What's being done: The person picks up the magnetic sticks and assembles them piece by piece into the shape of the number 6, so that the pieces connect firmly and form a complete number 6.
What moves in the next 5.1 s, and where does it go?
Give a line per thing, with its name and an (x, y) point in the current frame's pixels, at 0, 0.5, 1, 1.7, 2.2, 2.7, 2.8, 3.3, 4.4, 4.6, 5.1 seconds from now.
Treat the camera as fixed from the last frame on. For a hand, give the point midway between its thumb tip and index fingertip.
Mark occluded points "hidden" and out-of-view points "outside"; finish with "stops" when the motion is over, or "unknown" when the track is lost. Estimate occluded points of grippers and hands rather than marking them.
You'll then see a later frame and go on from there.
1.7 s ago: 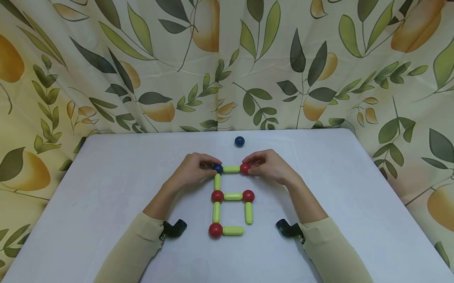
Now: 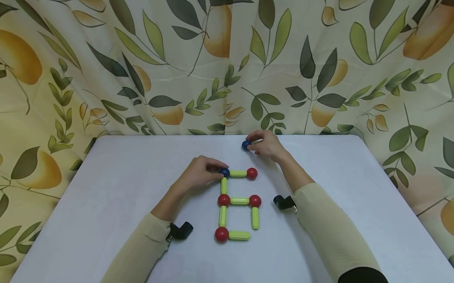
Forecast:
blue magnetic ball: (246, 145) (247, 146) (249, 147) (261, 154) (266, 163) (266, 174) (266, 177) (260, 192) (258, 223) (257, 228) (256, 232)
right hand: (255, 143) (256, 144) (258, 145) (268, 153) (273, 162) (274, 173) (274, 177) (269, 192) (266, 224) (266, 229) (265, 232)

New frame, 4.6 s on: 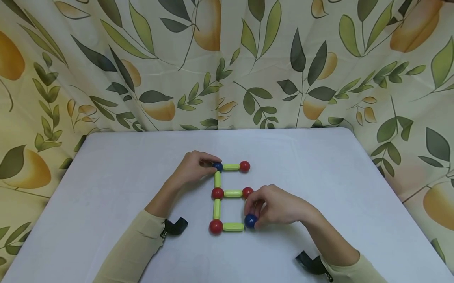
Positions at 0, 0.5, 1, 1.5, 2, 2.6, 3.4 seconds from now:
right hand: (259, 221) (258, 225) (258, 225) (255, 207) (255, 192) stops

